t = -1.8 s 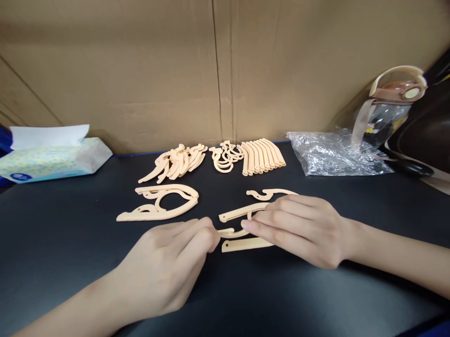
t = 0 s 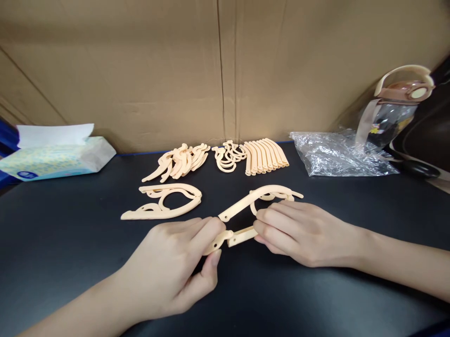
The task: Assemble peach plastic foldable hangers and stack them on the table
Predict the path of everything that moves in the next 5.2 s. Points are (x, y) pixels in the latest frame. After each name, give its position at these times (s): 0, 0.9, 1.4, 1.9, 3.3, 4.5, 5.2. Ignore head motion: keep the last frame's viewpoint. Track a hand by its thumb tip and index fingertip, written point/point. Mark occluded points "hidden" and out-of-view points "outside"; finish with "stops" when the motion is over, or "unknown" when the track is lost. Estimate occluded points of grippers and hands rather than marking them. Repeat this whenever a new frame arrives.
peach foldable hanger body with hook: (262, 210) (258, 205) (265, 198) (264, 201) (263, 207) (263, 210) (270, 210)
peach notched hanger end piece: (211, 247) (209, 247) (211, 247) (212, 241) (220, 250) hidden (175, 255)
left hand: (212, 246)/(218, 252) (213, 245)/(225, 244) (213, 243)/(223, 244) (212, 240)/(212, 254) (226, 248)/(208, 255) (230, 247)/(215, 249) (233, 265)/(212, 279)
right hand: (262, 231)/(260, 232) (263, 233)/(260, 231) (264, 226)/(258, 228) (256, 228)/(262, 230) (257, 239)/(267, 239) (256, 242)/(265, 242) (267, 268)/(272, 224)

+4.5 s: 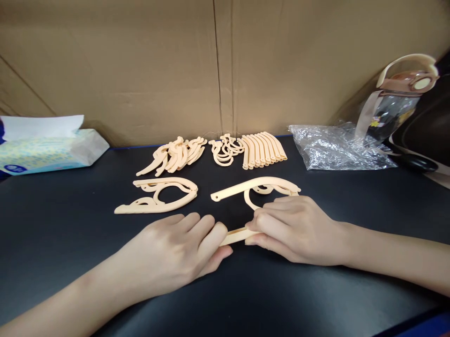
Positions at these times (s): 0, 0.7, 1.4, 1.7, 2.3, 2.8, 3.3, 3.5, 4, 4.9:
peach foldable hanger body with hook: (257, 203) (265, 203) (269, 200) (265, 218) (266, 203) (262, 206) (256, 209) (256, 210) (254, 210) (251, 212)
peach notched hanger end piece: hidden (166, 250) (166, 246) (169, 244) (223, 204) (228, 213) (230, 222) (234, 222) (238, 232) hidden
left hand: (223, 240)/(208, 243) (225, 259)/(204, 272) (225, 259)/(205, 268) (208, 267)/(206, 279) (201, 236)/(232, 238) (211, 248)/(229, 255) (222, 250)/(226, 254) (219, 248)/(230, 252) (215, 253)/(233, 258) (216, 244)/(236, 245)
right hand: (249, 235)/(259, 236) (260, 261)/(267, 217) (267, 187)/(256, 189) (266, 197)/(251, 203) (264, 189)/(259, 192) (262, 191)/(255, 189) (260, 195)/(250, 192) (261, 195)/(250, 193) (260, 199)/(250, 198) (255, 209)/(249, 204)

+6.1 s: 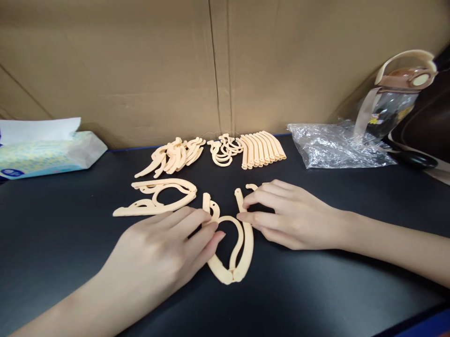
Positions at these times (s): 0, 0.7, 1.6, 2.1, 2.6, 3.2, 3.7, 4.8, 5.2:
peach foldable hanger body with hook: (229, 236) (210, 238) (208, 235) (208, 234) (207, 229) (207, 228) (205, 230) stops
peach notched hanger end piece: (214, 217) (218, 209) (219, 210) (222, 207) (220, 201) (220, 202) (217, 200) (223, 217) (219, 207)
peach notched hanger end piece: (269, 188) (269, 188) (267, 190) (266, 202) (262, 213) (264, 212) (264, 217) stops
left hand: (219, 232)/(212, 232) (204, 219)/(219, 218) (225, 248)/(233, 229) (221, 246)/(221, 252) (219, 239)/(212, 248) (221, 238)/(212, 246) (221, 239)/(227, 240) (227, 244)/(227, 247) (228, 252)/(240, 220)
right hand: (254, 221)/(241, 219) (258, 220)/(245, 212) (259, 194)/(261, 198) (259, 207)/(261, 212) (256, 215)/(252, 217) (257, 216)/(253, 221) (253, 229)/(255, 229) (247, 243)/(254, 231) (249, 234)/(261, 231)

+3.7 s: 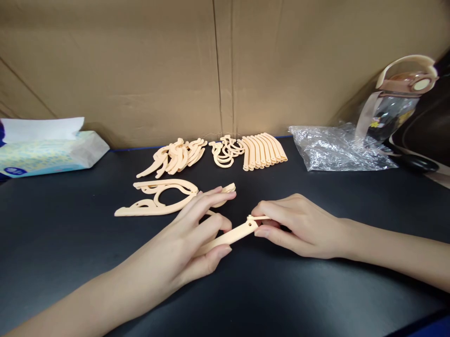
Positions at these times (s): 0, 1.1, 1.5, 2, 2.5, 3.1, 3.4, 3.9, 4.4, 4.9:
peach foldable hanger body with hook: (208, 230) (210, 233) (210, 233) (212, 235) (212, 236) (213, 239) (212, 237) (213, 239) (213, 241) (214, 243)
peach notched hanger end piece: (219, 200) (225, 217) (221, 208) (224, 216) (225, 218) (227, 222) (225, 220) (227, 221) stops
peach notched hanger end piece: (266, 218) (268, 224) (269, 221) (270, 220) (270, 224) (272, 229) (270, 226) (271, 230) (271, 235) (272, 237)
left hand: (223, 239)/(230, 240) (230, 245)/(229, 248) (230, 253)/(243, 221) (224, 247)/(247, 231) (225, 247)/(245, 239) (225, 251)/(241, 251) (226, 249)/(246, 240) (224, 247)/(244, 241) (226, 249)/(247, 241) (225, 255)/(244, 251)
right hand: (255, 230)/(258, 231) (250, 244)/(256, 232) (252, 235)/(263, 233) (252, 236)/(264, 233) (252, 235)/(259, 234) (255, 246)/(273, 229) (253, 239)/(265, 230) (256, 241)/(269, 231) (253, 244)/(274, 231) (254, 244)/(274, 232)

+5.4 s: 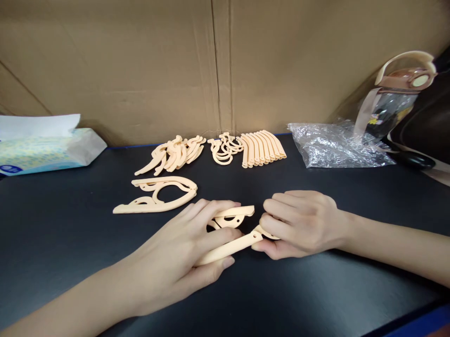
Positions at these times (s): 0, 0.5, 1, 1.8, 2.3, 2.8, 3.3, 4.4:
peach foldable hanger body with hook: (212, 241) (212, 239) (213, 231) (217, 233) (201, 215) (200, 212) (201, 212) (206, 215)
peach notched hanger end piece: (226, 221) (226, 219) (223, 205) (227, 210) (201, 185) (186, 190) (187, 193) (197, 185)
peach notched hanger end piece: (271, 234) (272, 234) (277, 229) (260, 197) (241, 183) (241, 211) (239, 222) (241, 226)
left hand: (221, 251)/(247, 247) (223, 248)/(246, 246) (219, 233)/(240, 223) (215, 219)/(226, 224) (194, 194)/(204, 184) (189, 189)/(196, 175) (190, 190)/(198, 181) (198, 198)/(202, 176)
right hand: (253, 241)/(272, 229) (254, 233)/(276, 229) (257, 237)/(274, 228) (266, 221)/(255, 223) (263, 202)/(247, 210) (256, 241)/(261, 228) (257, 237)/(259, 232) (253, 230)/(244, 223)

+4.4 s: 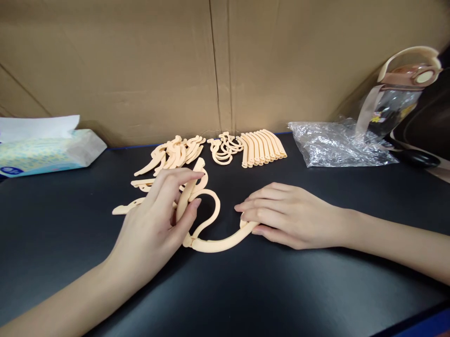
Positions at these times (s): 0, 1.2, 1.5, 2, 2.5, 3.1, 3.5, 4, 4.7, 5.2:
peach foldable hanger body with hook: (205, 216) (218, 232) (222, 235) (237, 228) (245, 230) (238, 235) (230, 220) stops
peach notched hanger end piece: (195, 186) (218, 206) (225, 208) (227, 212) (230, 217) (217, 242) (212, 231) stops
peach notched hanger end piece: (240, 227) (241, 232) (242, 232) (250, 211) (250, 205) (228, 216) (217, 205) stops
left hand: (197, 199)/(201, 177) (219, 214)/(219, 189) (218, 218)/(221, 198) (213, 216)/(226, 200) (216, 226)/(229, 205) (229, 262)/(234, 205) (223, 241)/(222, 196) (226, 240)/(222, 194) (226, 241)/(228, 195) (212, 230)/(224, 193)
right hand: (253, 231)/(244, 224) (251, 235)/(244, 223) (252, 234)/(245, 224) (260, 209)/(244, 206) (264, 201)/(254, 205) (256, 262)/(241, 219) (251, 219)/(265, 218) (253, 219)/(267, 221) (251, 215)/(270, 220) (250, 212)/(270, 221)

